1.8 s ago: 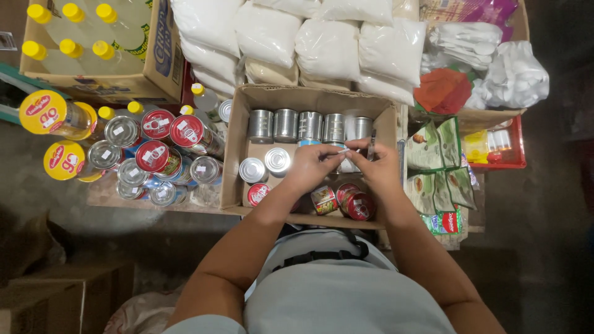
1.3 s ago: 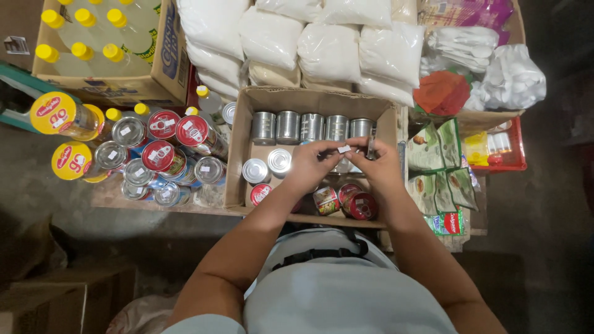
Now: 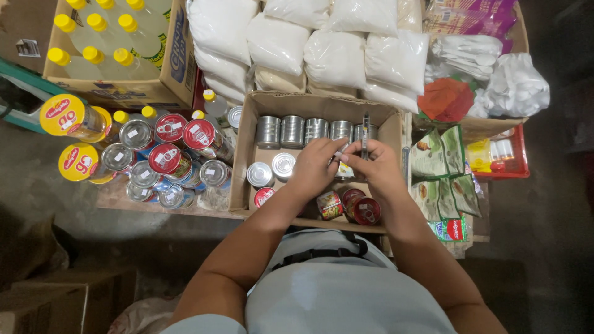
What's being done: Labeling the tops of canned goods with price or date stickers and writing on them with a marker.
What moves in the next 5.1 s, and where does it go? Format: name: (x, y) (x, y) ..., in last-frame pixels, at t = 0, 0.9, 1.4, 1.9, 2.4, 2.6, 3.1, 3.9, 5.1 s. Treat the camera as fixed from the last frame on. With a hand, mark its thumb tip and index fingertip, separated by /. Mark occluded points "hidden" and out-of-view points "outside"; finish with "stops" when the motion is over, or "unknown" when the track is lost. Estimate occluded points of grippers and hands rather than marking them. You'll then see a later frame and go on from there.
marker pen: (365, 135) (379, 132) (369, 141) (369, 144) (368, 140) (370, 146) (358, 145) (377, 134) (372, 135)
roll of white stickers with loose strip: (343, 160) (352, 156) (352, 156) (352, 158) (353, 159) (349, 151) (342, 142) (351, 155) (353, 155)
left hand: (336, 162)/(345, 138) (350, 163)/(354, 124) (349, 157)/(350, 141) (349, 157)/(349, 145) (353, 162)/(356, 144) (345, 157)/(346, 135) (346, 155)/(346, 122) (349, 157)/(351, 135) (349, 154)/(351, 140)
right hand: (345, 157)/(348, 154) (356, 148)/(363, 141) (355, 155)/(361, 148) (357, 155)/(360, 148) (357, 153)/(362, 149) (359, 151)/(364, 147) (340, 163)/(344, 157) (355, 155)/(363, 148) (358, 153)/(361, 141)

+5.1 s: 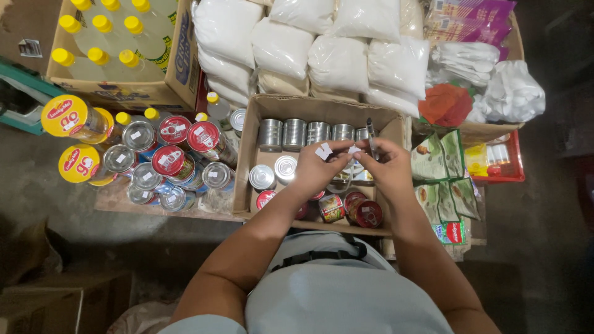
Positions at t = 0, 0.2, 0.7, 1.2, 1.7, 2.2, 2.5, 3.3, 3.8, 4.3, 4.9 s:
roll of white stickers with loose strip: (353, 158) (352, 159) (352, 159) (355, 146) (354, 146) (355, 146) (357, 159) stops
left hand: (349, 157)/(351, 143) (350, 157)/(351, 146) (347, 155)/(351, 144) (348, 172)/(352, 132) (353, 176)/(356, 138) (355, 175)/(358, 139) (353, 161)/(354, 146) (350, 157)/(350, 143) (348, 158)/(350, 141) (351, 156)/(352, 142) (354, 160)/(355, 146)

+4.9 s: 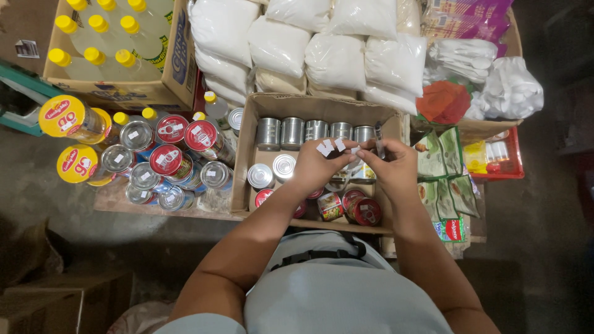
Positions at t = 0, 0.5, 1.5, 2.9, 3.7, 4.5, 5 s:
marker pen: (379, 141) (385, 138) (377, 142) (311, 158) (359, 168) (347, 149) (397, 151)
silver-topped can: (284, 166) (284, 166) hidden (264, 161) (285, 167) stops
left hand: (353, 158)/(354, 145) (358, 169)/(329, 105) (312, 172)/(284, 123) (272, 179)/(235, 119) (285, 178)/(287, 134) (294, 157)/(284, 121) (328, 160)/(300, 126)
right hand: (361, 153)/(365, 148) (366, 155)/(371, 147) (357, 162)/(362, 157) (301, 163)/(303, 166) (350, 168)/(352, 168) (339, 144)/(340, 146) (383, 163)/(386, 165)

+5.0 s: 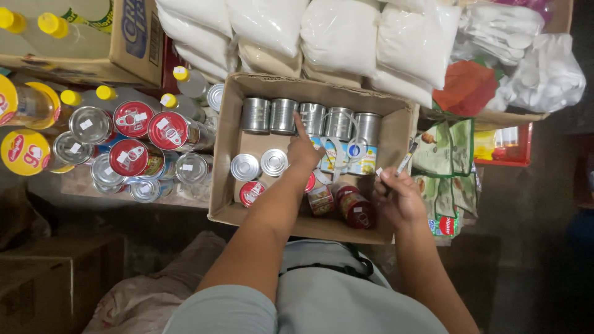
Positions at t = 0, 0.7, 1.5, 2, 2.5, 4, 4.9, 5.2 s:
marker pen: (404, 162) (315, 168) (294, 172) (257, 226) (282, 238) (254, 219) (253, 182) (293, 178)
silver can with blue label: (313, 148) (284, 175) (226, 195) (206, 199) (202, 210) (199, 208) (239, 179) (255, 173)
left hand: (324, 152)/(292, 112) (293, 195)/(242, 150) (238, 216)/(158, 177) (219, 217)/(122, 189) (217, 232)/(114, 198) (225, 224)/(119, 187) (233, 186)/(221, 141) (245, 182)/(236, 137)
right hand: (386, 175)/(389, 177) (297, 178)/(300, 174) (267, 165)/(273, 160) (208, 195)/(212, 183) (226, 222)/(226, 215) (204, 208)/(223, 174) (239, 192)/(243, 166) (273, 164)/(281, 148)

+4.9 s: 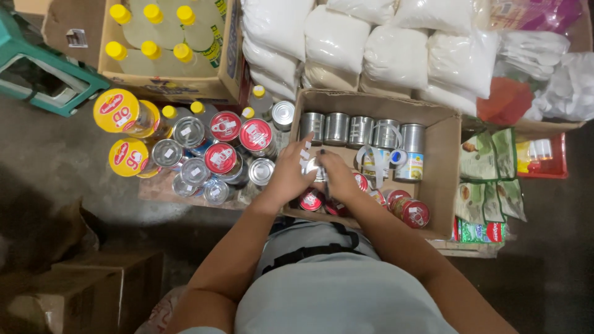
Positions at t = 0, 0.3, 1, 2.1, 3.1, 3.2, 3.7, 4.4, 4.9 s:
marker pen: (325, 174) (356, 174) (406, 177) (408, 163) (460, 160) (460, 162) (467, 149) (407, 138) (379, 134)
roll of white stickers with loose strip: (397, 158) (397, 158) (397, 158) (401, 158) (432, 144) (429, 143) (399, 139) (337, 135) (330, 118)
left hand: (314, 173)/(311, 132) (324, 171)/(320, 131) (387, 190)/(391, 164) (391, 173)/(389, 162) (383, 152)/(362, 118) (417, 152)/(388, 113) (414, 155)/(404, 110) (325, 158)/(329, 102) (315, 135)/(300, 83)
right hand: (311, 184)/(317, 161) (339, 161)/(345, 148) (402, 176)/(408, 155) (409, 155)/(412, 145) (448, 142)/(458, 133) (448, 142)/(458, 132) (428, 145)/(436, 122) (351, 133)/(361, 116) (346, 109)/(338, 100)

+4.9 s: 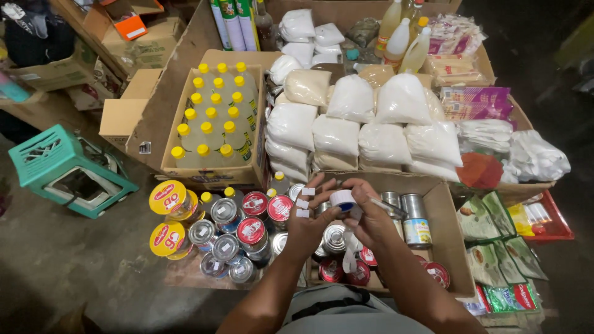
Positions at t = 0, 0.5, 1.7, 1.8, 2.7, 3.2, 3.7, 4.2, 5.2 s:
marker pen: (382, 206) (367, 211) (372, 198) (370, 196) (371, 201) (374, 203) (370, 207) (377, 211) (371, 205)
roll of white stickers with loose strip: (343, 200) (331, 207) (330, 205) (330, 206) (324, 211) (324, 212) (325, 216) (322, 219) (327, 219)
left hand: (338, 211)/(322, 177) (333, 224)/(341, 189) (338, 220)/(327, 176) (335, 218)/(317, 172) (332, 224)/(323, 180) (331, 225)/(320, 181) (327, 229)/(321, 183) (328, 234)/(317, 179) (327, 232)/(322, 186)
right hand: (356, 190)/(349, 186) (329, 208)/(335, 195) (340, 208)/(342, 188) (343, 208)/(342, 189) (338, 214)/(341, 191) (339, 215)/(341, 193) (334, 222)/(337, 199) (339, 224)/(342, 200) (342, 222)/(338, 199)

